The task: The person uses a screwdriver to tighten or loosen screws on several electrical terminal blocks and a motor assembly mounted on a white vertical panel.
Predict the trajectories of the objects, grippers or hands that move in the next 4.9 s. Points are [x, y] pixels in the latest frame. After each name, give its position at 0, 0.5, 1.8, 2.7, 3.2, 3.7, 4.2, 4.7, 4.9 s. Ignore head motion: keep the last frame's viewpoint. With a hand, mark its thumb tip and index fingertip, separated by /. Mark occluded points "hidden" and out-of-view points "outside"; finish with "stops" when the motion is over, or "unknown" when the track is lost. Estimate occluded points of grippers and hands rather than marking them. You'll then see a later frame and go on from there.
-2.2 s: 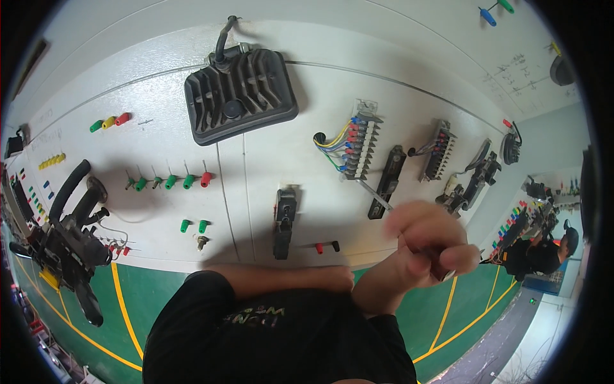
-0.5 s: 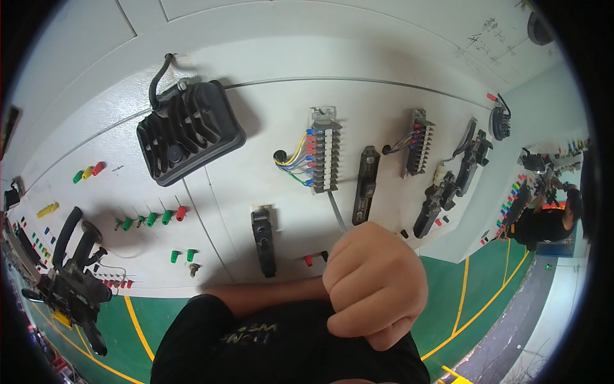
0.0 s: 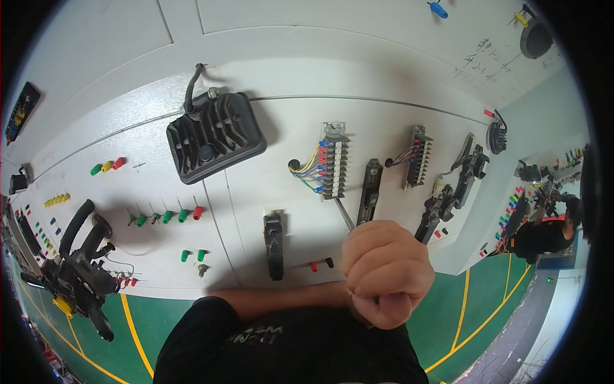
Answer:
red-handled screwdriver: [357, 238] [367, 242] [360, 247] [361, 239] [363, 234] [352, 245] [367, 249] [361, 255] [365, 251]
left hand: [357, 301]/[355, 301] [357, 297]/[355, 296] [357, 297]/[353, 297] [364, 286]/[360, 291] [354, 304]/[354, 301] [351, 301]/[347, 300] [352, 302]/[349, 302] [339, 295]/[335, 295] [337, 297]/[332, 296]
right hand: [366, 281]/[364, 291] [392, 292]/[385, 295] [413, 301]/[389, 297] [431, 308]/[397, 276] [431, 293]/[407, 275] [356, 336]/[374, 306] [344, 314]/[389, 267] [330, 318]/[377, 305] [339, 312]/[356, 298]

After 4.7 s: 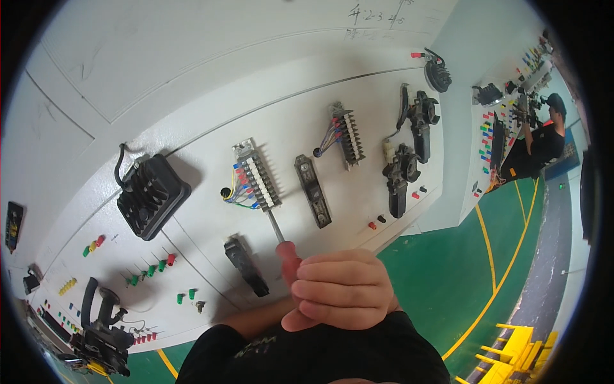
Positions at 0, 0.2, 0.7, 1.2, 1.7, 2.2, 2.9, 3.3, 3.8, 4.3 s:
red-handled screwdriver: [288, 256] [287, 252] [299, 251] [316, 240] [296, 251] [298, 248] [308, 239] [297, 248] [302, 247] [302, 237]
left hand: [346, 288]/[342, 289] [344, 290]/[340, 291] [350, 295]/[345, 295] [357, 292]/[351, 293] [360, 290]/[355, 291] [363, 287]/[359, 288] [360, 289]/[356, 290] stops
right hand: [285, 320]/[314, 300] [286, 314]/[286, 299] [312, 311]/[318, 293] [332, 270]/[357, 241] [318, 290]/[322, 286] [327, 309]/[339, 282] [359, 270]/[371, 258] [333, 291]/[360, 273] [337, 294]/[356, 284] [338, 257]/[369, 263]

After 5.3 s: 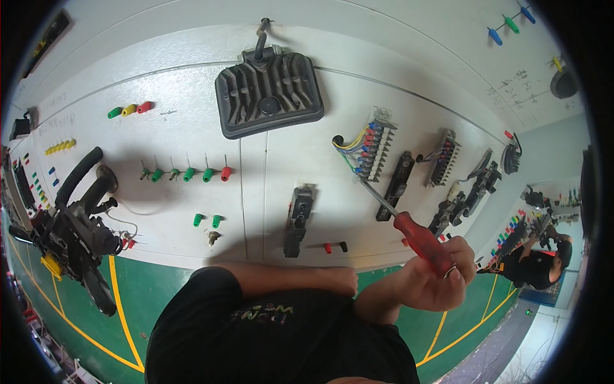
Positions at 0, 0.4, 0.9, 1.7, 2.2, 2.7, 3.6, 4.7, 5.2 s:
red-handled screwdriver: [409, 228] [395, 234] [406, 233] [408, 223] [393, 221] [393, 220] [396, 226] [400, 226] [398, 220]
right hand: [423, 272]/[461, 269] [407, 284]/[424, 281] [425, 257]/[455, 267] [414, 253]/[434, 248] [437, 300]/[417, 243] [441, 302]/[440, 235] [424, 312]/[428, 268] [447, 317]/[418, 298] [432, 295]/[417, 282]

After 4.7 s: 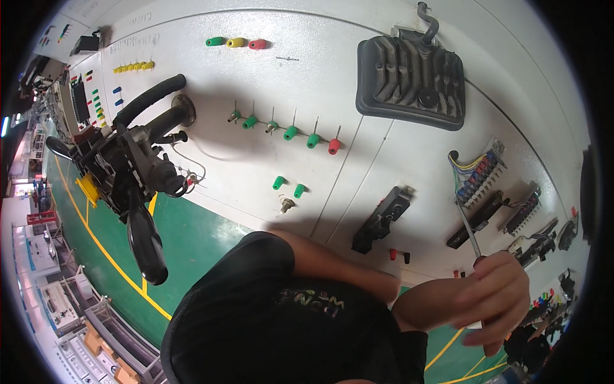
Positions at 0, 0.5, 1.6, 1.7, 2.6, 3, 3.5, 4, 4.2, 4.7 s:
red-handled screwdriver: [482, 267] [484, 261] [491, 259] [502, 261] [454, 285] [458, 329] [468, 320] [469, 320] [461, 323] [332, 354]
right hand: [478, 367]/[467, 341] [481, 343]/[473, 326] [497, 325]/[505, 310] [502, 331]/[513, 305] [406, 374]/[417, 351] [443, 365]/[439, 357] [472, 353]/[462, 346] [468, 337]/[468, 322] [461, 338]/[459, 324] [340, 359]/[339, 347]

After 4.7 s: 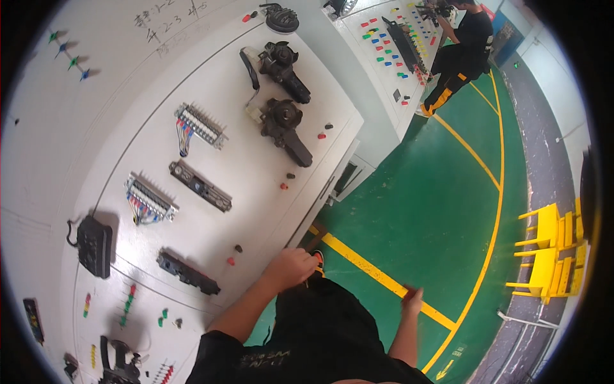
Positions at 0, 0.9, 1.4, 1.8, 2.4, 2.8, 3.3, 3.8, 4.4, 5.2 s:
red-handled screwdriver: [409, 293] [434, 269] [434, 268] [445, 228] [429, 173] [426, 179] [427, 174] [437, 185] [388, 173] [360, 114]
left hand: [309, 267]/[306, 266] [260, 192]/[252, 188] [263, 197]/[259, 197] [273, 186]/[274, 195] [269, 199]/[268, 209] [267, 201]/[264, 214] [282, 190]/[278, 181] [289, 184]/[283, 180] stops
right hand: [417, 285]/[403, 286] [431, 263]/[432, 269] [434, 258]/[431, 262] [442, 222]/[442, 230] [426, 172]/[431, 175] [425, 179]/[428, 180] [428, 181]/[430, 181] [435, 187]/[440, 187] [401, 172]/[393, 164] [374, 115]/[371, 103]

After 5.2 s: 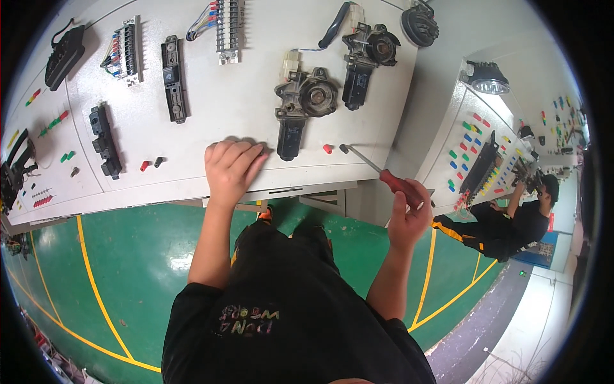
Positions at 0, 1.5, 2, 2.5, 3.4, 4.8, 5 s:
red-handled screwdriver: [389, 178] [370, 195] [382, 251] [365, 263] [346, 276] [471, 229] [466, 215]
left hand: [263, 156]/[258, 147] [263, 156]/[258, 147] [251, 155]/[249, 146] [284, 123]/[245, 85] [265, 152]/[242, 134] [261, 153]/[248, 146] [261, 157]/[248, 150]
right hand: [398, 194]/[408, 182] [378, 223]/[382, 201] [378, 253]/[379, 253] [309, 317]/[310, 313] [347, 267]/[346, 271] [489, 245]/[482, 230] [483, 230]/[475, 217]

